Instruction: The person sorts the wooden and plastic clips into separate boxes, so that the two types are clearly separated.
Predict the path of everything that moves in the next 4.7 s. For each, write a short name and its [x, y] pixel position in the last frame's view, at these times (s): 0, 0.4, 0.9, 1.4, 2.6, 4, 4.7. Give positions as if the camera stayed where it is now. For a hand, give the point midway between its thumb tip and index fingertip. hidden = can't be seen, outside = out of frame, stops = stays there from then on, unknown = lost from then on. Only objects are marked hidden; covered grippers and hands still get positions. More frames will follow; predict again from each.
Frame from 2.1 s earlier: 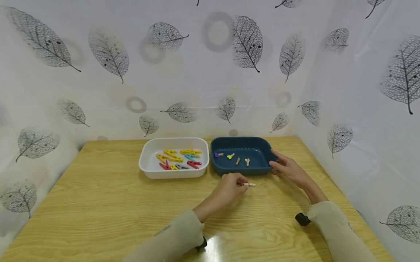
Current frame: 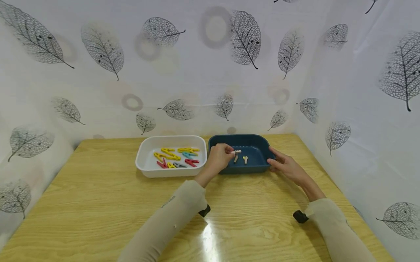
small pale wooden clip: [236, 151] [240, 153] [242, 153] [236, 165] stops
left hand: [234, 153] [237, 155] [240, 155] [240, 156] [228, 150] [215, 147] [199, 153]
right hand: [270, 154] [270, 154] [270, 154] [270, 154] [270, 154] [260, 150] [256, 155]

